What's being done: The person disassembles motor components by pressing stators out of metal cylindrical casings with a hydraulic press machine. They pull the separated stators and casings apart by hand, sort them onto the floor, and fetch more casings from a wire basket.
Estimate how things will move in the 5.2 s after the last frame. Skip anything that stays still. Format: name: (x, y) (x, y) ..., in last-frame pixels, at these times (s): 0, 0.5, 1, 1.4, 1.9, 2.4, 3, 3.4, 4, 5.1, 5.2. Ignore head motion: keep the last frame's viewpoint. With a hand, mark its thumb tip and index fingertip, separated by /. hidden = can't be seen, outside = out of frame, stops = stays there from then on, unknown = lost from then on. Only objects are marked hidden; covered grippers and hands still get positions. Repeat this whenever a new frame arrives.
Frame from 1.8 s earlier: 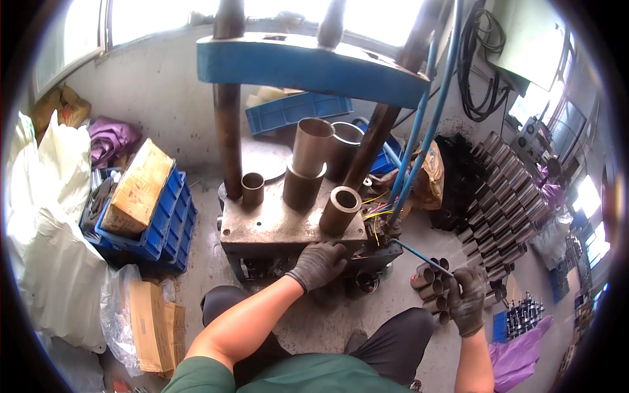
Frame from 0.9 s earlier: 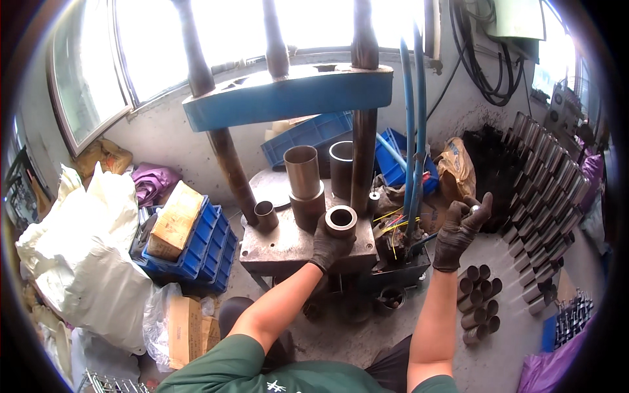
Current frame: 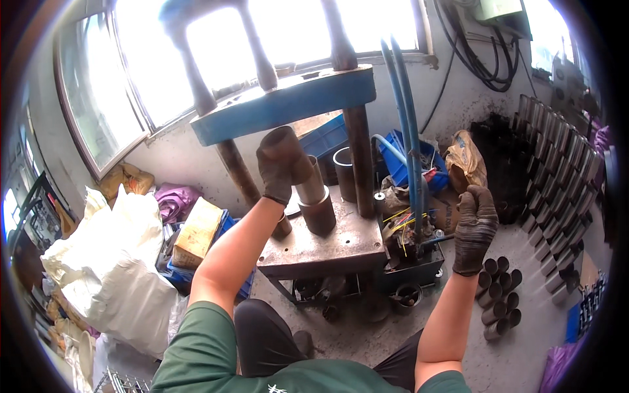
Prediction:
press lever with ball knob: (445, 237) (438, 235) (411, 232) (416, 233) (410, 233) (406, 237) (405, 278) (403, 284) (421, 283) (442, 284) (439, 281)
thick-walled steel pressing sleeve: (286, 152) (298, 144) (299, 155) stops
small thin metal tube: (281, 228) (281, 228) (281, 228) (279, 220) (264, 161) (288, 131) (295, 133) (297, 136) (292, 143) (299, 152) (295, 152)
left hand: (296, 150)/(277, 136) (310, 138)/(296, 133) (313, 164)/(298, 152) (288, 227)/(278, 223) (263, 163)/(247, 153) (304, 136)/(291, 133) (311, 140)/(290, 137) (315, 139)/(291, 138) (313, 149)/(295, 142) (311, 157)/(288, 148) (309, 158)/(287, 148)
right hand: (469, 193)/(468, 191) (463, 199)/(461, 199) (476, 191)/(466, 197) (471, 195)/(468, 193) (470, 201)/(468, 192) (458, 204)/(456, 189) (433, 332)/(436, 325) (420, 339)/(434, 337) (429, 337)/(425, 328) (417, 329)/(428, 327) (419, 327)/(426, 323)

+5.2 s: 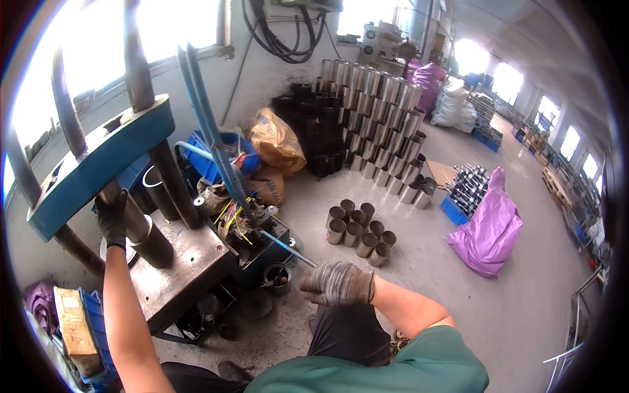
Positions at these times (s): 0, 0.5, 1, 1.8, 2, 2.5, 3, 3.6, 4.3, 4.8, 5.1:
press lever with ball knob: (292, 252) (264, 207) (271, 201) (275, 239) (295, 236) stops
small thin metal tube: (110, 193) (112, 193) (121, 208) (136, 277) (138, 276) (127, 274) stops
steel motor casing: (136, 222) (136, 222) (136, 222) (136, 222) (136, 222) (132, 220) (141, 209) (175, 247) (195, 270) (178, 275) (174, 273)
left hand: (124, 193)/(102, 191) (123, 192)/(101, 187) (142, 201)/(108, 189) (141, 271)/(127, 268) (154, 264)/(149, 267) (151, 260)/(150, 263) (159, 250)/(156, 250) (186, 262)/(160, 248) (190, 280)/(175, 262) (145, 282)/(179, 267) (146, 278)/(172, 263)
right hand: (306, 297)/(310, 289) (248, 165)/(250, 160) (258, 156)/(259, 152) (288, 254)/(287, 247) (237, 257)/(232, 247) (131, 209)/(121, 194) (141, 202)/(134, 197) (186, 239)/(178, 238) (217, 269)/(204, 274) (226, 278)/(221, 276) (225, 279)/(219, 279)

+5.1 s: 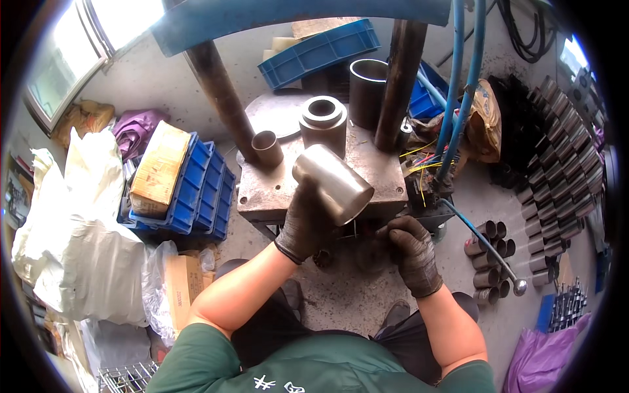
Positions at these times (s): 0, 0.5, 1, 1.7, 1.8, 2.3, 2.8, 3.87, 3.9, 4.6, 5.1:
steel motor casing: (333, 184) (363, 209) (373, 221) (381, 227) (380, 227) (365, 225) (351, 220) (482, 288) (479, 288) (479, 281) (483, 264)
left hand: (304, 174)/(341, 173) (370, 236)/(346, 178) (369, 238)/(360, 187) (371, 255)/(373, 198) (369, 245)/(366, 189) (343, 197)/(362, 198) (320, 189)/(358, 193) (297, 169)/(295, 158) (296, 169)/(294, 158) (290, 170)/(288, 160) (289, 172)/(287, 162)
right hand: (395, 233)/(388, 228) (403, 223)/(389, 210) (405, 221)/(385, 218) (394, 240)/(384, 228) (398, 237)/(389, 226) (387, 245)/(389, 227) (362, 255)/(365, 234) (482, 286)/(475, 294) (480, 289)/(474, 294) (465, 272)/(462, 269) (476, 259)/(473, 257)

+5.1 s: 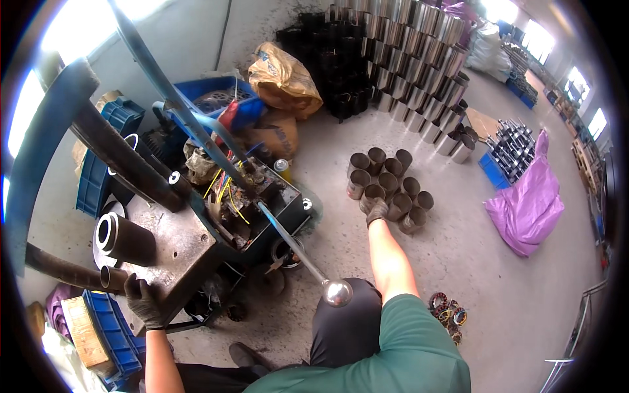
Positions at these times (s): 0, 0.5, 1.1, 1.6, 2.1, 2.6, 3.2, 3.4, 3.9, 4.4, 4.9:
thick-walled steel pressing sleeve: (105, 232) (105, 232) (105, 232) (105, 232) (105, 232) (105, 232) (105, 232) (105, 232) (105, 232) (107, 227) (176, 225)
steel motor casing: (372, 197) (351, 196) (367, 193) (359, 179) (382, 175) (382, 175) (382, 175) (382, 175) hidden hidden hidden
large dark steel die cylinder: (129, 243) (129, 243) (129, 243) (129, 243) (129, 243) (129, 243) (129, 243) (129, 243) (129, 243) (127, 259) (160, 242)
steel motor casing: (399, 206) (399, 206) (399, 206) (399, 206) (396, 209) (379, 202) (400, 191) (400, 191) hidden hidden hidden
steel motor casing: (413, 220) (413, 220) (413, 220) (413, 220) (413, 217) (401, 194) (451, 191) (451, 191) hidden hidden hidden
steel motor casing: (424, 202) (424, 202) (424, 202) (424, 202) (424, 202) (415, 193) (434, 192) (434, 192) hidden hidden hidden
left hand: (136, 287)/(129, 281) (135, 290)/(127, 283) (135, 289)/(129, 282) (133, 291)/(127, 284) (142, 281)/(137, 275) (129, 291)/(123, 283) (146, 275)/(140, 267) (129, 291)/(123, 283) (132, 266)/(133, 259) (131, 261)/(131, 260) (134, 251)/(136, 243)
right hand: (363, 198)/(360, 199) (341, 237)/(340, 238) (364, 194)/(361, 195) (363, 194)/(361, 194) (417, 219)/(414, 226) (399, 198)/(394, 198) (370, 219)/(368, 219) (308, 248)/(308, 250) (204, 293)/(190, 277) (107, 257)/(98, 228) (169, 259)/(159, 213)

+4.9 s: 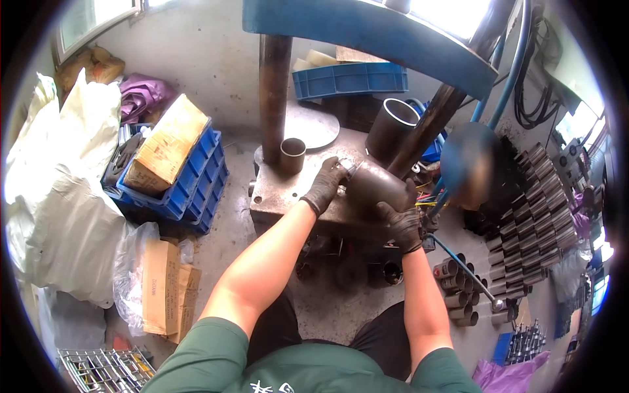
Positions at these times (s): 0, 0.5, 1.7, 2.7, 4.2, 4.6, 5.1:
thick-walled steel pressing sleeve: (405, 196) (405, 208) (401, 209) (388, 185) stops
large dark steel die cylinder: (375, 189) (375, 197) (356, 156) (340, 153) stops
stator with colored wires: (345, 169) hidden (298, 186) (321, 197) outside outside hidden
left hand: (348, 169)/(341, 163) (315, 177)/(313, 167) (347, 153)/(345, 137) (320, 198)/(319, 190) (344, 249)/(356, 242) (333, 274)/(348, 268) (346, 264)/(355, 249)
right hand: (378, 207)/(405, 179) (401, 218)/(406, 187) (406, 222)/(415, 199) (377, 231)/(372, 235) outside outside (420, 285)/(422, 280)

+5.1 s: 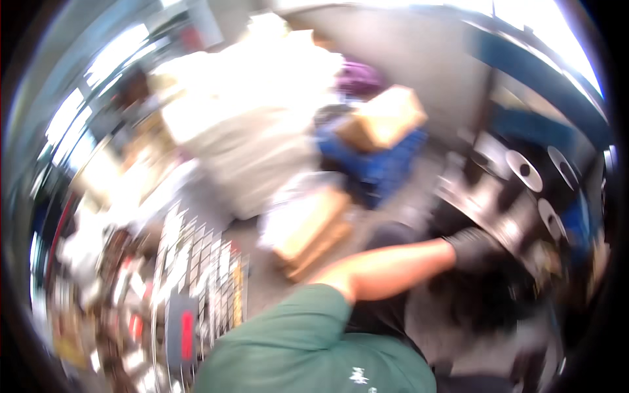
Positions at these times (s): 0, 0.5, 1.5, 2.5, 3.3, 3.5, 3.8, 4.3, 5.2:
steel motor casing with label: hidden hidden hidden hidden (148, 244) (137, 227) (195, 173) (371, 251) (382, 245)
shiny steel motor casing: hidden hidden hidden hidden hidden (130, 182) (211, 133) (389, 232) (396, 195)
left hand: (491, 269)/(502, 260) (373, 168)/(375, 157) (124, 253)/(120, 250) (125, 259)/(117, 253) (143, 218)/(137, 214) (142, 193)/(134, 188) (203, 148)/(198, 135) (381, 244)/(377, 231) (389, 185)/(387, 177)
right hand: (509, 353)/(513, 350) (473, 197)/(473, 188) (456, 166)/(454, 155) (480, 189)/(479, 176) (498, 303)/(495, 295) (496, 304)/(497, 293) (495, 306)/(497, 296) (509, 319)/(509, 313) (496, 284)/(506, 257)

